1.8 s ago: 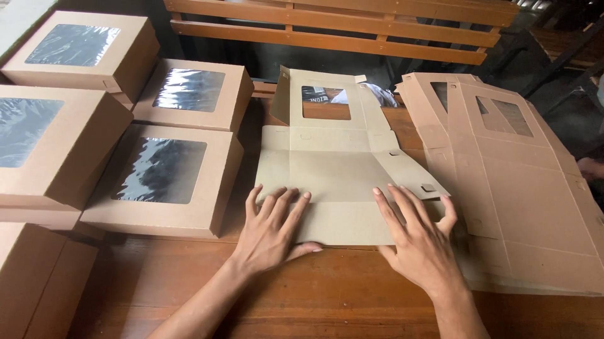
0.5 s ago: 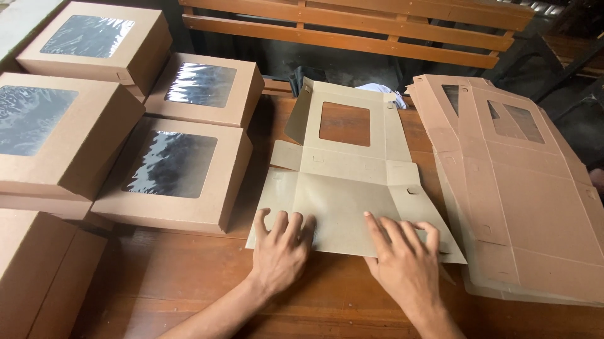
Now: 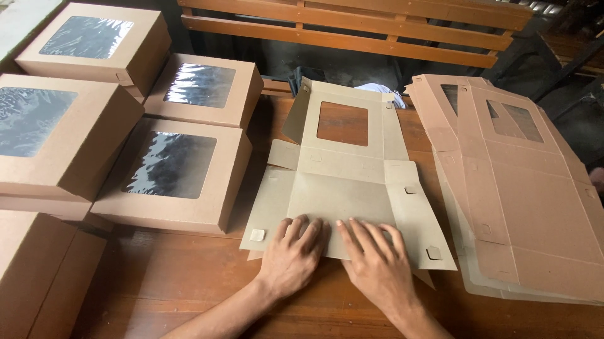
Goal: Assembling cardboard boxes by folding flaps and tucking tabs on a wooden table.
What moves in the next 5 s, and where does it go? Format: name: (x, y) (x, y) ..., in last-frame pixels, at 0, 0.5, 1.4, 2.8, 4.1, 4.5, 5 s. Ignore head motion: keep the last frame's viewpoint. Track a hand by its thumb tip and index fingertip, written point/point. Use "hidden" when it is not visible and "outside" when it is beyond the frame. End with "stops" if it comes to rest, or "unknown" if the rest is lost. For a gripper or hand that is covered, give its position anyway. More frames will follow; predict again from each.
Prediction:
left hand: (316, 244)/(325, 221) (328, 242)/(335, 231) (311, 235)/(319, 214) (318, 237)/(328, 221) (325, 240)/(333, 230) stops
right hand: (346, 251)/(341, 222) (349, 240)/(339, 224) (356, 237)/(342, 221) (360, 238)/(346, 217) (346, 239)/(336, 220) (360, 239)/(341, 220) (367, 234)/(353, 224)

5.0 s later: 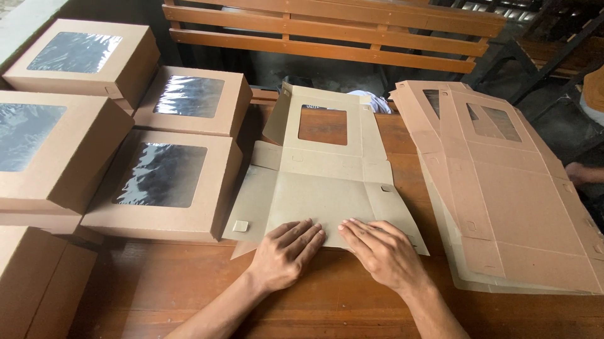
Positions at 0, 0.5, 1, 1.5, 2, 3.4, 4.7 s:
cardboard window box blank: (322, 171) (319, 167) (314, 164) (319, 162) (328, 160) (331, 158) (331, 154)
left hand: (316, 243)/(323, 234) (303, 237)/(314, 226) (301, 233)/(313, 224) (283, 220)/(292, 210) (273, 213)/(280, 203) (279, 206)/(250, 177) (294, 230)/(283, 204)
right hand: (356, 236)/(342, 227) (360, 243)/(349, 223) (370, 237)/(355, 218) (384, 230)/(372, 214) (406, 215)/(397, 203) (419, 192)/(444, 175) (389, 264)/(390, 198)

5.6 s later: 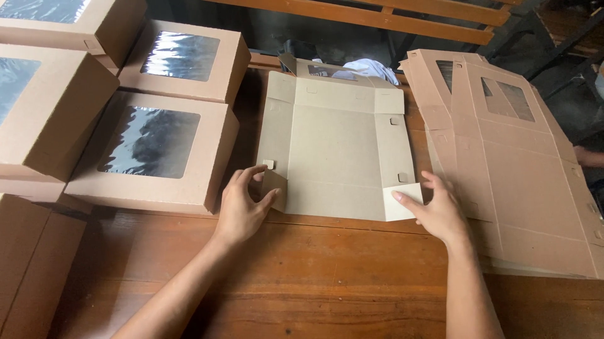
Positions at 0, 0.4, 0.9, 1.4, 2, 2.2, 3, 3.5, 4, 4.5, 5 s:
cardboard window box blank: (335, 121) (333, 121) (331, 121) (333, 125) (330, 148) (328, 163) (323, 153) (327, 138) (337, 128) (336, 121) (339, 120)
left hand: (275, 192)/(264, 171) (274, 191)/(267, 171) (269, 197)/(269, 179) (267, 186)/(263, 162) (268, 182)/(265, 173) (266, 184)/(260, 168) (280, 188)/(259, 155) (272, 191)/(277, 159) (272, 204)/(276, 166) (268, 186)/(259, 154) (290, 208)/(276, 162)
right hand: (396, 196)/(425, 174) (397, 192)/(421, 173) (395, 198)/(412, 170) (395, 200)/(403, 169) (404, 197)/(422, 197) (417, 205)/(432, 201) (410, 202)/(422, 193) (403, 184)/(416, 173) (413, 187)/(423, 168) (409, 190)/(418, 163) (403, 192)/(409, 172)

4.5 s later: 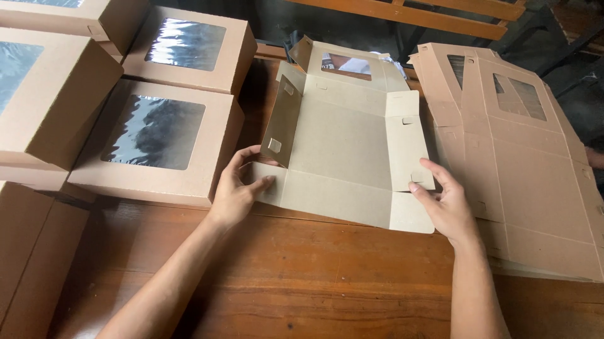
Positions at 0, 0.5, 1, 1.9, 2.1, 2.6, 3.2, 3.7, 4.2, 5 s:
cardboard window box blank: (344, 116) (347, 115) (347, 116) (328, 120) (327, 118) (329, 121) (326, 126) (328, 123) (329, 116) (329, 114)
left hand: (273, 180)/(264, 148) (296, 204)/(282, 157) (295, 195)/(284, 159) (277, 171)/(261, 164) (272, 168)/(259, 159) (276, 173)/(276, 163) (332, 220)/(330, 209) (350, 201)/(347, 196) (350, 189)/(349, 192) (351, 189)/(353, 189)
right hand: (417, 189)/(427, 161) (410, 190)/(417, 170) (417, 204)/(415, 174) (408, 197)/(410, 177) (402, 186)/(406, 173) (390, 188)/(389, 186) (352, 205)/(360, 200) (370, 196)/(369, 174) (366, 192)/(367, 171) (363, 194)/(369, 170)

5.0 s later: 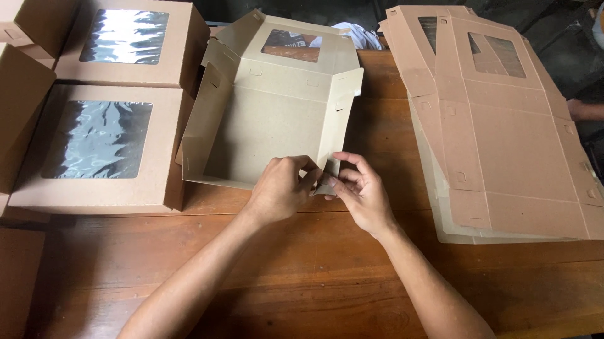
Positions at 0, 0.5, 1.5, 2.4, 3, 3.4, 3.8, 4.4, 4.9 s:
cardboard window box blank: (281, 98) (285, 99) (286, 101) (282, 105) (302, 114) (312, 99) (309, 106) (294, 121) (295, 122)
left hand: (312, 177)/(316, 177) (316, 193)/(321, 180) (315, 193)/(320, 179) (315, 196)/(315, 190) (341, 217)/(334, 196) (229, 169)/(234, 180) (261, 186)/(267, 192) (285, 210)/(286, 212) (286, 210)/(288, 214)
right hand: (329, 181)/(334, 153) (329, 181)/(338, 156) (332, 180)/(332, 167) (339, 175)/(334, 169) (352, 192)/(350, 190) (390, 160)/(382, 146) (319, 198)/(324, 174) (290, 219)/(294, 196) (292, 220)/(293, 198)

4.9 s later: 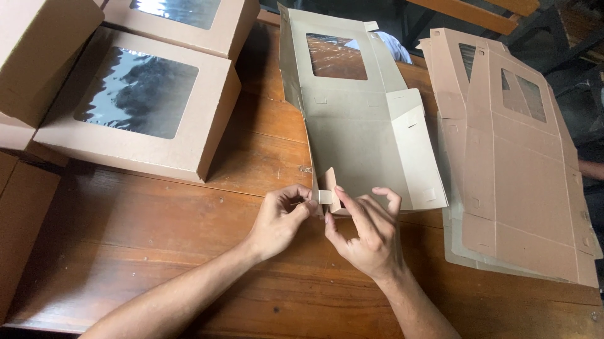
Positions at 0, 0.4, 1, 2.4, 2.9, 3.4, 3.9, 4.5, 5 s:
cardboard window box blank: (349, 118) (349, 117) (347, 118) (345, 117) (345, 118) (347, 116) (347, 121) (342, 120) (333, 126)
left hand: (318, 202)/(319, 207) (317, 198)/(319, 208) (316, 201)/(316, 210) (319, 204)/(313, 213) (318, 196)/(319, 207) (311, 197)/(318, 203) (319, 205)/(304, 211) (295, 195)/(285, 212) (268, 196)/(253, 210)
right hand: (327, 213)/(335, 192) (321, 213)/(328, 193) (317, 216)/(326, 196) (322, 218)/(324, 196) (323, 218)/(327, 195) (313, 223)/(323, 200) (317, 235)/(316, 205) (322, 221)/(335, 194) (419, 164)/(425, 161)

